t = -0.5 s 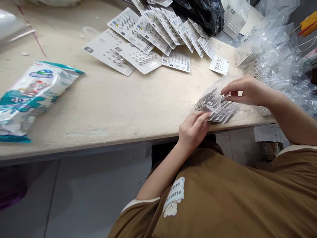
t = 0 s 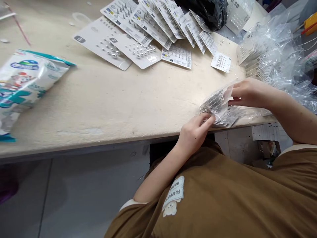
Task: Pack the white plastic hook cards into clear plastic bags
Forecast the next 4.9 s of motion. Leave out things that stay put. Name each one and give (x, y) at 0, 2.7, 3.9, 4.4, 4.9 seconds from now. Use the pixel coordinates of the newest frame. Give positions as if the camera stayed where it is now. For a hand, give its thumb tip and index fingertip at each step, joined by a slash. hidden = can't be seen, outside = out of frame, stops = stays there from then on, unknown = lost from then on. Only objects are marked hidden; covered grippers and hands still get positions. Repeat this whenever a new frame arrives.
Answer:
clear plastic bag of white hook cards: (219, 108) (226, 103) (212, 106) (213, 106) (216, 101)
left hand: (205, 122)/(214, 118) (219, 131)/(207, 86) (187, 80)/(196, 79) (171, 83)/(177, 70) (202, 86)/(195, 68)

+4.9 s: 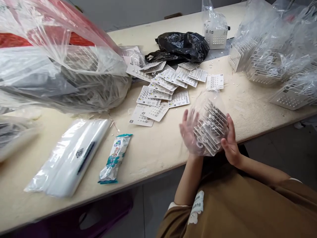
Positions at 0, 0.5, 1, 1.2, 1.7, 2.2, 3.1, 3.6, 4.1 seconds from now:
clear plastic bag of white hook cards: (209, 126) (207, 127) (197, 112) (193, 103) (194, 101) (195, 104) (185, 98) (187, 104) (235, 86)
left hand: (187, 124)/(186, 106) (193, 140)/(188, 126) (178, 105)/(176, 97) (158, 91)/(166, 87) (167, 89)/(177, 92) (169, 93)/(176, 92) (158, 88)/(158, 88) (158, 80)/(167, 88) (191, 134)/(192, 138)
right hand: (222, 140)/(229, 119) (215, 105)/(202, 91) (214, 112)/(208, 94) (213, 103)/(212, 98) (209, 94)/(211, 90) (213, 106)/(206, 92) (210, 73)/(210, 74) (205, 104)/(195, 64) (250, 62)/(247, 62)

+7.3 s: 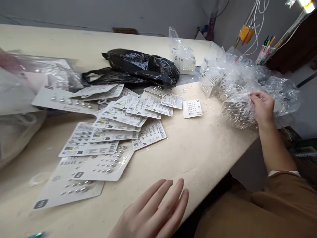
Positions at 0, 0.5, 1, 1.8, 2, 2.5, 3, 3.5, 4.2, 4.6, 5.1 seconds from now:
clear plastic bag of white hook cards: (240, 109) (211, 87) (185, 67) (190, 73) stops
white and teal snack packet: (36, 235) (36, 235) (36, 235) (36, 235) (36, 235) (36, 235) hidden (216, 201) (206, 191) (184, 217) (171, 224)
left hand: (175, 204)/(185, 196) (164, 199)/(173, 190) (159, 198)/(168, 188) (152, 157)/(157, 154) (139, 153)/(143, 148) outside outside (197, 201)/(193, 210) (209, 204)/(189, 188) (187, 225)/(170, 202) (176, 228)/(156, 206)

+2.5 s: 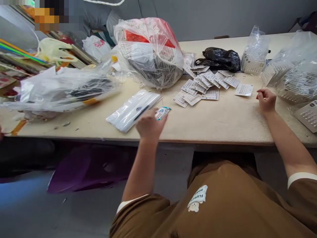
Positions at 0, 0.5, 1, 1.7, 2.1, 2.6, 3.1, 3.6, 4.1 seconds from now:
white and teal snack packet: (161, 114) (162, 120) (225, 127) (223, 119) (209, 113) (203, 115) (218, 120) (223, 122) (229, 126)
left hand: (169, 115)/(161, 111) (159, 127)/(150, 118) (217, 135)/(213, 132) (223, 129)/(215, 126) (209, 126)/(205, 122) (203, 127)/(198, 122) (215, 131)/(206, 123) (219, 133)/(210, 124) (217, 133)/(216, 126)
right hand: (260, 94)/(256, 93) (256, 94)/(254, 94) (222, 134)/(221, 127) (236, 131)/(232, 126) (246, 128)/(243, 126) (251, 127)/(248, 127) (246, 128)/(242, 127) (248, 119)/(245, 117) (241, 109)/(241, 112)

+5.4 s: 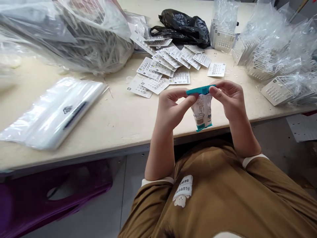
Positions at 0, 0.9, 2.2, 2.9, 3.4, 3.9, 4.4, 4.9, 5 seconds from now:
white and teal snack packet: (202, 108) (201, 108) (199, 114) (198, 114) (198, 112) (197, 113) (199, 113) (198, 112) (201, 110)
left hand: (199, 94)/(197, 99) (201, 101)/(201, 101) (190, 103)/(193, 104) (191, 103)/(192, 106) (189, 105)/(188, 107) (193, 104)/(193, 107) (193, 105)/(193, 108) (182, 105)/(184, 107) (178, 106)/(180, 107)
right hand: (208, 90)/(206, 90) (203, 99)/(200, 101) (204, 103)/(205, 106) (208, 102)/(209, 100) (206, 97)/(206, 96) (204, 99)/(205, 100) (206, 100)/(204, 99) (214, 97)/(213, 94) (218, 95)/(213, 93)

